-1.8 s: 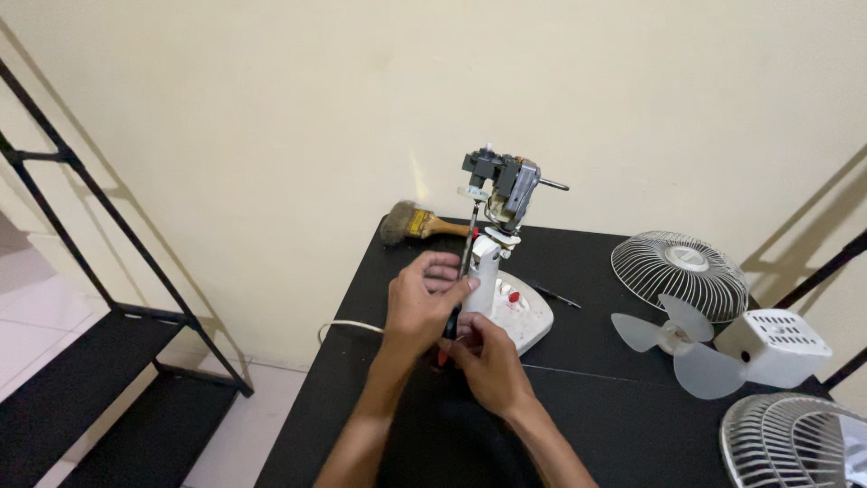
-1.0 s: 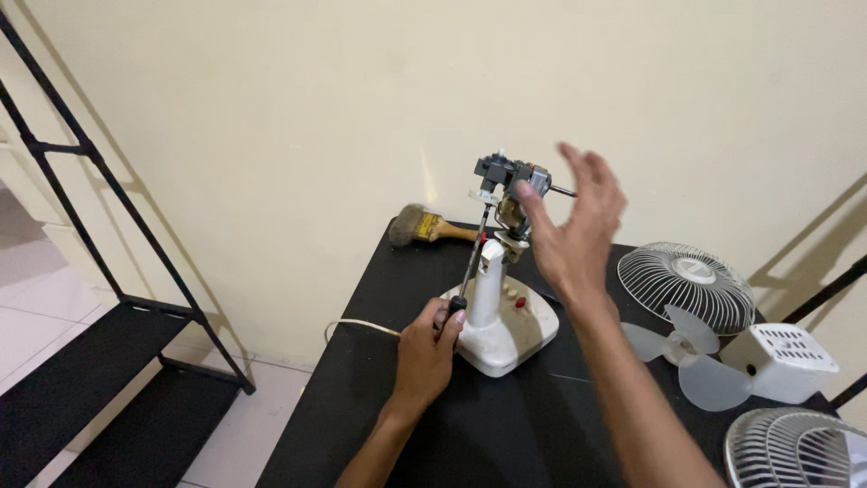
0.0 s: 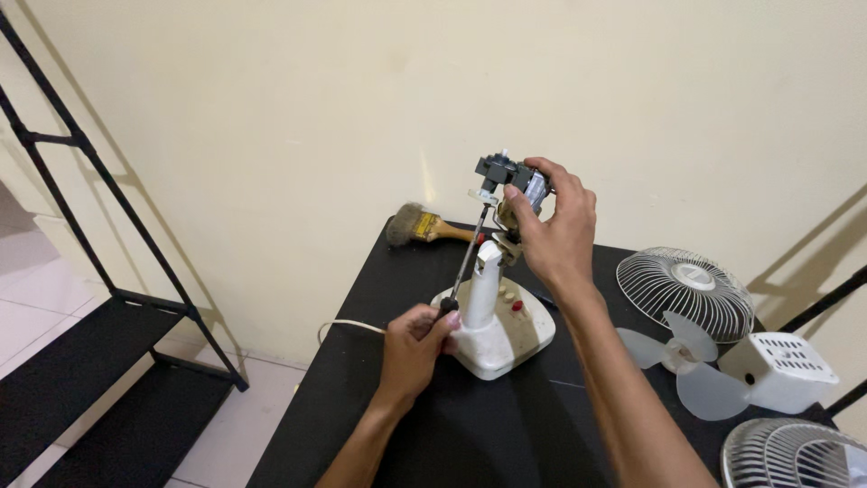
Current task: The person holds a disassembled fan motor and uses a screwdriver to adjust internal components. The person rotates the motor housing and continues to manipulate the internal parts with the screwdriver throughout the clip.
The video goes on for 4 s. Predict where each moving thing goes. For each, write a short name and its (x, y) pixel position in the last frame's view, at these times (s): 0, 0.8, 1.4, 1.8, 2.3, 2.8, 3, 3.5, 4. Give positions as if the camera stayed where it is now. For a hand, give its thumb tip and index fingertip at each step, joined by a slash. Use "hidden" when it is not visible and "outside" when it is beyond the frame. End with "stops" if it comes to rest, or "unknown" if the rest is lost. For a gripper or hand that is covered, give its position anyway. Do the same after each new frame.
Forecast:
red and black screwdriver: (452, 296) (454, 295) (449, 295) (448, 294) (452, 299) (445, 325) (475, 318) (631, 264) (653, 263)
left hand: (455, 315)/(458, 324) (454, 315)/(457, 323) (449, 313)/(450, 321) (454, 318)/(445, 309) (432, 304)/(461, 328) (428, 330)/(449, 361) (463, 331)/(490, 342) (544, 321)/(495, 286) (542, 272)/(464, 209)
right hand: (509, 192)/(529, 164) (510, 192)/(532, 166) (510, 192)/(531, 165) (510, 193)/(530, 167) (510, 193)/(532, 165) (556, 190)/(580, 186) (530, 271)/(544, 289) (619, 253)/(604, 296) (643, 291)/(635, 260)

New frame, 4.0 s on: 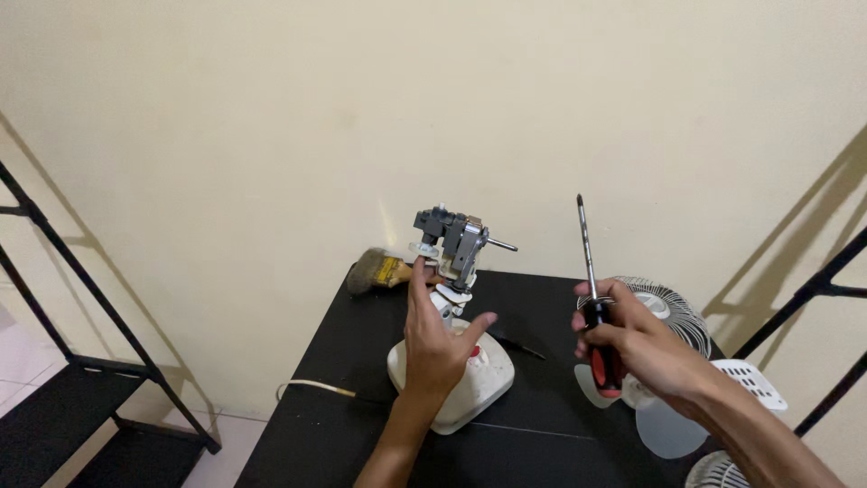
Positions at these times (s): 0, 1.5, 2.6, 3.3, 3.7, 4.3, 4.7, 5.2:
red and black screwdriver: (595, 298) (581, 245) (572, 241) (582, 250) (580, 254) (590, 251) stops
left hand: (494, 314)/(418, 257) (452, 287)/(431, 265) (478, 299)/(419, 241) (437, 269)/(420, 246) (425, 253)/(432, 244) (441, 267)/(444, 267) stops
right hand: (588, 326)/(580, 295) (620, 238)/(613, 225) (608, 233)/(609, 225) (620, 240)/(614, 232) (609, 244)/(615, 237) (628, 240)/(627, 231) (633, 250)/(631, 240) (630, 248)/(624, 236)

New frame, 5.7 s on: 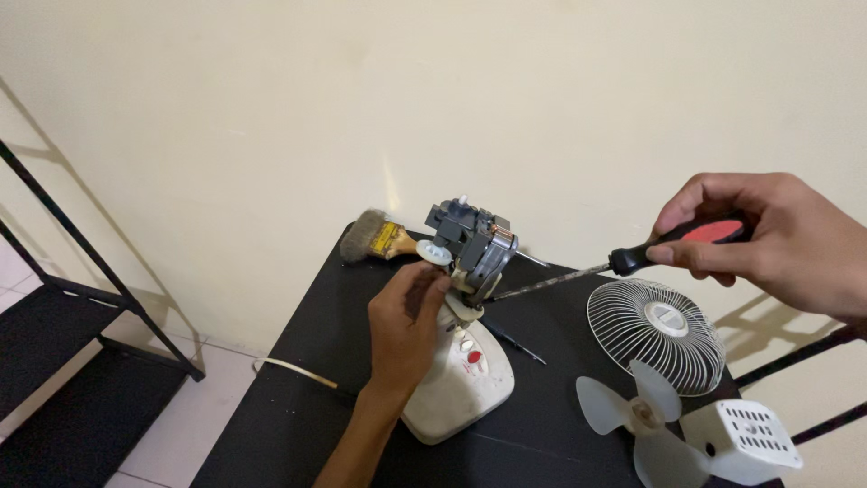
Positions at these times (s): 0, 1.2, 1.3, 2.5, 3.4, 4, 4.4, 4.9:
red and black screwdriver: (616, 264) (589, 230) (587, 230) (565, 207) stops
left hand: (447, 280)/(448, 269) (460, 294)/(453, 270) stops
right hand: (670, 262)/(679, 244) (626, 198)/(632, 197) (636, 189)/(634, 173) (634, 109)/(591, 112) (633, 96)/(617, 127) (630, 81)/(640, 135) (641, 97)/(628, 129) (629, 89)/(632, 135)

